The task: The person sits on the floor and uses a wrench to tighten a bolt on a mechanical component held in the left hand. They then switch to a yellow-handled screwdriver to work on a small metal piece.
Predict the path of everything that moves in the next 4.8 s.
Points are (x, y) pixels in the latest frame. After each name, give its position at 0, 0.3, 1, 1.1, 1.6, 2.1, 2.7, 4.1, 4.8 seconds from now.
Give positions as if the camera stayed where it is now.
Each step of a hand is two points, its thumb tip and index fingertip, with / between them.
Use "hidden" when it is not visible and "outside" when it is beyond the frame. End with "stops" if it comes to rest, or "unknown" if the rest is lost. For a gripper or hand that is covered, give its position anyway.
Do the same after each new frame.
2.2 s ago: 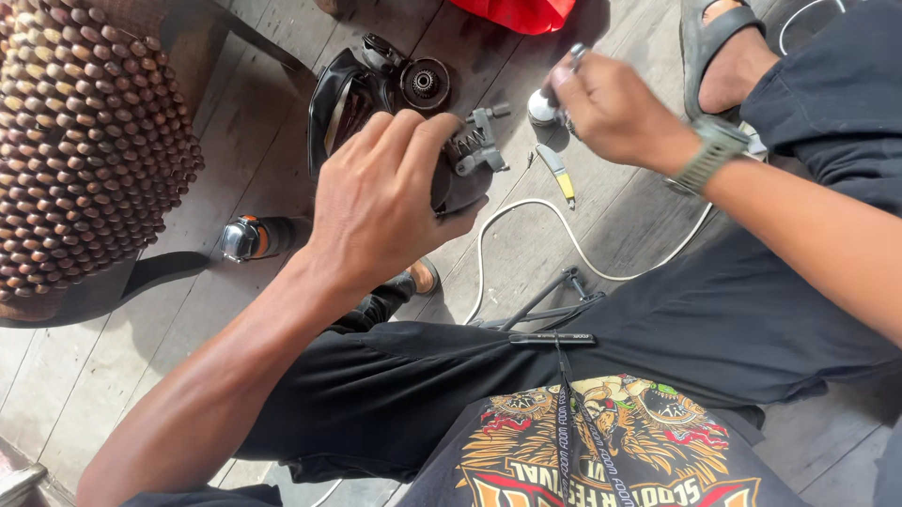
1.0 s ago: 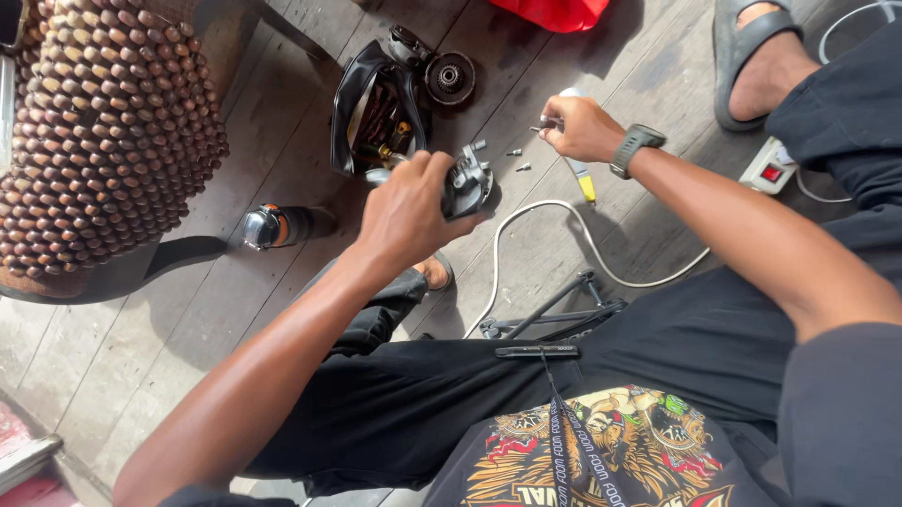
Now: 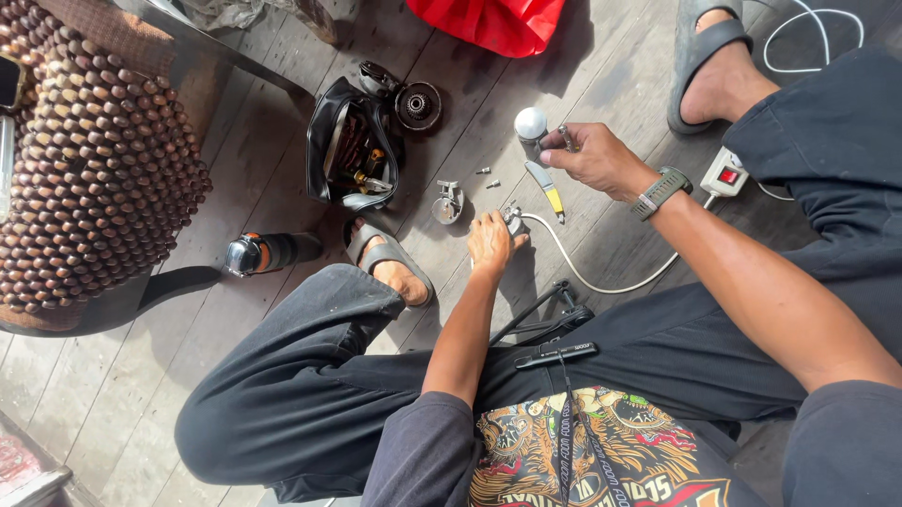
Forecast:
small silver wrench: (567, 138) (559, 139) (533, 160) (540, 158) (557, 189) (570, 215) stops
yellow-handled brush tool: (603, 156) (603, 156) (603, 156) (603, 156) (603, 156) (585, 160) (561, 119) (522, 150) (504, 164)
small dark metal bolt: hidden hidden (505, 179) (499, 182) (499, 185) (493, 181) (491, 193) (483, 202) (475, 192)
left hand: (525, 238)/(498, 223) (522, 224)/(494, 219) (506, 183)/(501, 182) (497, 186)/(495, 185) (493, 191)/(499, 192) (491, 193)/(495, 185) (489, 210)/(495, 198) (477, 210)/(480, 200) (473, 210)/(476, 198)
right hand: (549, 156)/(542, 146) (540, 159)/(536, 149) (520, 183)/(514, 172) (531, 173)/(521, 169) (576, 209)/(578, 200) (601, 168)/(601, 157) (576, 123)/(573, 106) (538, 148)/(541, 147) (517, 161)/(521, 160)

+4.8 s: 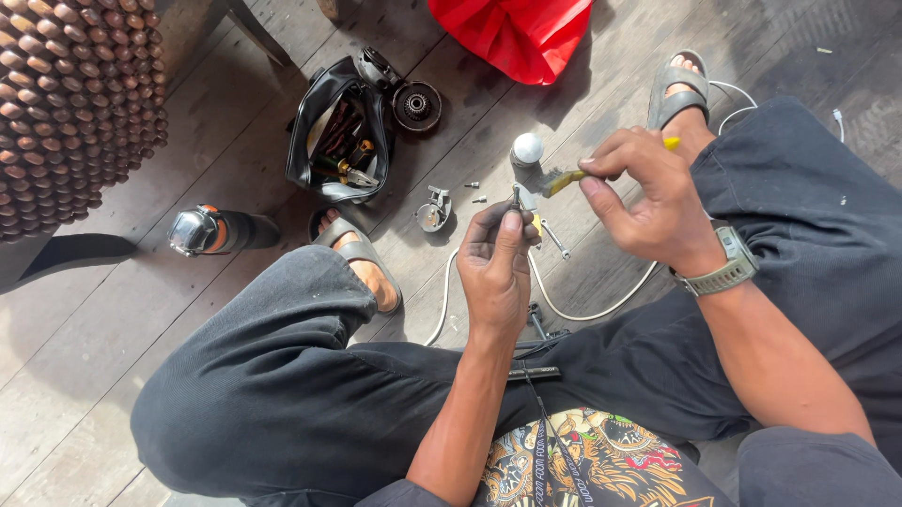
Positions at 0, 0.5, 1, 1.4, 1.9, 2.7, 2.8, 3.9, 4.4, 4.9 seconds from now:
yellow-handled brush tool: (581, 175) (565, 178) (558, 193) (584, 161) (566, 193) (577, 176) (575, 185) (561, 193) (571, 180) (565, 179)
right hand: (581, 174)/(587, 174) (559, 182)/(569, 183) (560, 196)/(569, 194) (585, 164)/(585, 158) (570, 191)/(564, 184) (568, 180)/(576, 183) (569, 185)/(577, 186) (550, 196)/(559, 206) (566, 179)/(574, 186) (562, 180)/(569, 187)

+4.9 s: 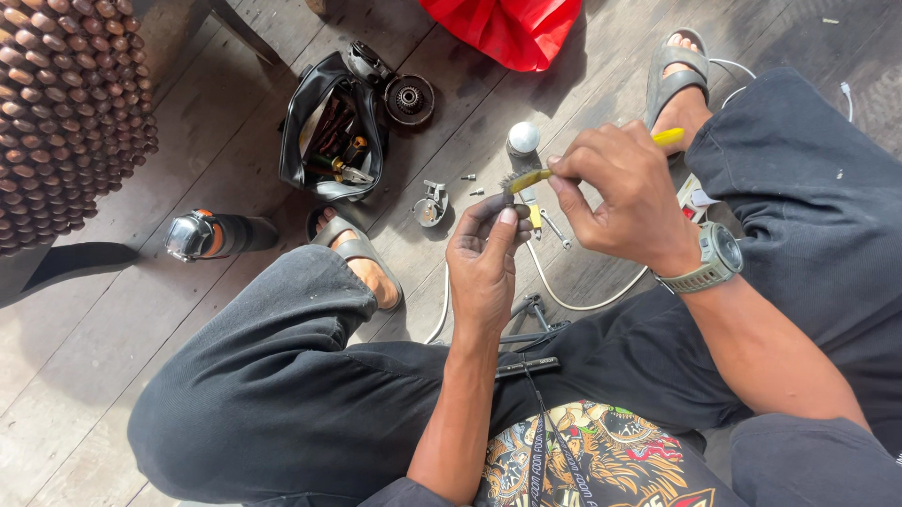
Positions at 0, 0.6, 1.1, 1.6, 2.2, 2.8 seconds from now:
yellow-handled brush tool: (550, 172) (562, 169) (555, 181) (562, 188) (549, 198) (558, 183)
left hand: (511, 213)/(508, 198) (507, 215)/(504, 190) (513, 218)/(506, 182) (532, 227)/(508, 184) (523, 221)/(502, 189) (522, 219)/(496, 187)
right hand: (553, 172)/(560, 179) (567, 165)/(574, 177) (555, 177)/(567, 190) (568, 183)/(577, 191) (550, 198)/(565, 207) (561, 182)/(576, 192)

